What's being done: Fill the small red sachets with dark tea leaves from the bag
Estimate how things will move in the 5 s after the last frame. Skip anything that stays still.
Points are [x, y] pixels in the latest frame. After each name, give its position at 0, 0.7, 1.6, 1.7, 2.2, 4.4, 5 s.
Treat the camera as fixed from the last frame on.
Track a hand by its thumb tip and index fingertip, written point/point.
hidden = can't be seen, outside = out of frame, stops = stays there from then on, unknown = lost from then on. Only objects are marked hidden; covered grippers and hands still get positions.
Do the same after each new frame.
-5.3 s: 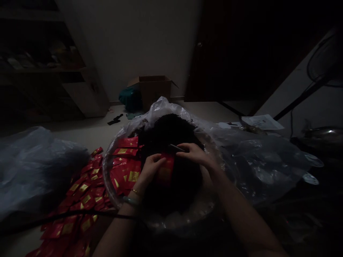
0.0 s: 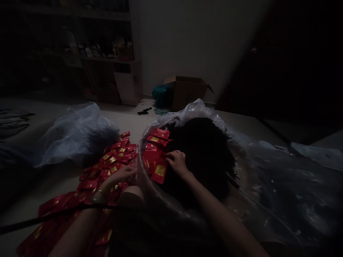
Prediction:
red sachet with gold label: [160, 168] [197, 165] [204, 155] [203, 155] [203, 159] hidden [191, 156]
left hand: [139, 166]/[133, 175] [200, 156]/[198, 159] [199, 163]/[198, 152] [197, 161]/[197, 152] [200, 163]/[197, 154] unknown
right hand: [167, 159]/[165, 156] [203, 156]/[200, 149] [201, 158]/[199, 155] [201, 158]/[198, 155] [199, 159]/[197, 159] [213, 159]/[206, 152] [194, 168]/[201, 153]

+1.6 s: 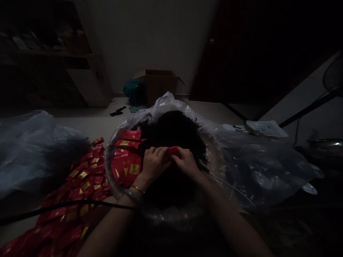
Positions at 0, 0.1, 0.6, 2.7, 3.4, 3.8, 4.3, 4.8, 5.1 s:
red sachet with gold label: [171, 152] [171, 152] [170, 156] hidden [159, 156] [158, 156] [158, 154] [161, 153] [164, 153]
right hand: [170, 155]/[168, 153] [169, 156]/[167, 153] [167, 157]/[166, 158] [177, 156]/[173, 149] [168, 166]/[174, 148] [161, 163]/[162, 150] [168, 146]/[168, 143] [186, 131]/[180, 132] [186, 135]/[181, 134]

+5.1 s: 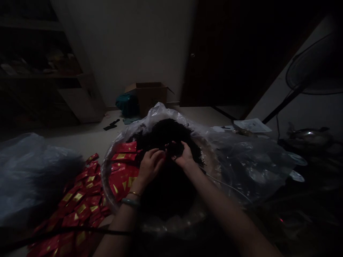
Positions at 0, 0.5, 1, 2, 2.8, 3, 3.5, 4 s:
red sachet with gold label: [160, 161] [160, 163] [160, 159] hidden hidden hidden [154, 174] [160, 166]
handful of dark tea leaves: [175, 149] [174, 152] [177, 155] [167, 147] [156, 149] [155, 151] hidden hidden
left hand: [162, 159]/[164, 152] [163, 161]/[153, 149] [158, 166]/[155, 145] [161, 159]/[161, 160] [156, 159]/[155, 160] [156, 159]/[154, 160] [157, 160]/[156, 160] [164, 168]/[166, 162]
right hand: [180, 142]/[175, 142] [179, 144]/[175, 143] [180, 147]/[175, 147] [170, 135]/[165, 137] [158, 136]/[150, 139] [155, 146]/[149, 141] [159, 164]/[157, 163] [163, 157]/[158, 159]

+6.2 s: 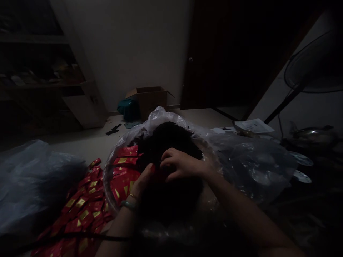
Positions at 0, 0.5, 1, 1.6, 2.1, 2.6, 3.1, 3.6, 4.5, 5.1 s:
red sachet with gold label: hidden [161, 170] [162, 171] [163, 167] [163, 169] [164, 169] [163, 174] [163, 178] [160, 170] [163, 176]
black corded handheld heat sealer: hidden hidden hidden hidden hidden [200, 170] [200, 170] [200, 170] [191, 164] [171, 160]
right hand: [166, 182]/[161, 171] [162, 162]/[162, 163] [163, 164]/[169, 168] [162, 160]/[167, 162] [163, 159]/[167, 157] [165, 159]/[167, 156] [164, 163]/[164, 162] [164, 164]/[166, 164] [188, 171]/[188, 167] [171, 165]/[168, 160]

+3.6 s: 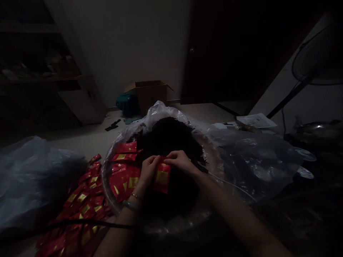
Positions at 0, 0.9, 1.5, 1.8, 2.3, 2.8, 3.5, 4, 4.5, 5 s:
red sachet with gold label: [162, 175] [159, 166] [163, 173] [163, 173] [163, 171] [163, 172] [163, 172] [162, 172] [160, 170] [164, 173]
black corded handheld heat sealer: [200, 166] [191, 160] [171, 157] [168, 157] [172, 155] [168, 155] [168, 155] [169, 155] [174, 149] [178, 154]
left hand: [161, 156]/[163, 159] [166, 160]/[163, 159] [171, 166]/[168, 163] [173, 167]/[169, 164] [171, 166]/[169, 163] [171, 166]/[168, 163] [171, 166]/[168, 163] [171, 166]/[168, 163] [165, 160]/[163, 158] [163, 157]/[163, 160]
right hand: [164, 161]/[165, 160] [188, 166]/[187, 162] [170, 162]/[167, 156] [170, 160]/[167, 156] [172, 161]/[168, 155] [171, 160]/[167, 156] [171, 159]/[168, 156] [171, 160]/[169, 156] [173, 155]/[171, 151] [164, 158]/[163, 157]

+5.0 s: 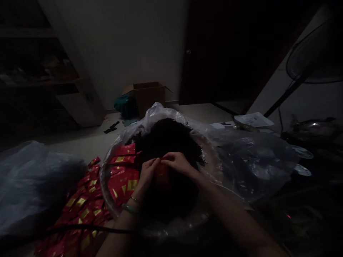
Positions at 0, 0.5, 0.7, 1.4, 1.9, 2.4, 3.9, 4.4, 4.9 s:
red sachet with gold label: [162, 175] [186, 163] [99, 149] hidden hidden hidden hidden hidden hidden
red sachet with gold label: hidden hidden hidden [150, 172] [151, 175] [155, 160] [159, 166] [165, 165] [162, 165]
black corded handheld heat sealer: [176, 155] [181, 161] stops
left hand: [161, 159]/[162, 161] [161, 161]/[164, 168] [148, 165]/[147, 165] [152, 164]/[149, 161] [154, 165]/[151, 156] [145, 165]/[146, 163] [149, 157]/[153, 162] [163, 168]/[163, 156] [159, 171]/[160, 161]
right hand: [162, 159]/[161, 158] [180, 149]/[180, 150] [167, 152]/[162, 142] [160, 165]/[155, 150] [159, 164]/[156, 160] [161, 158]/[165, 160] [162, 159]/[157, 167] [162, 155]/[158, 163] [167, 148]/[163, 167]

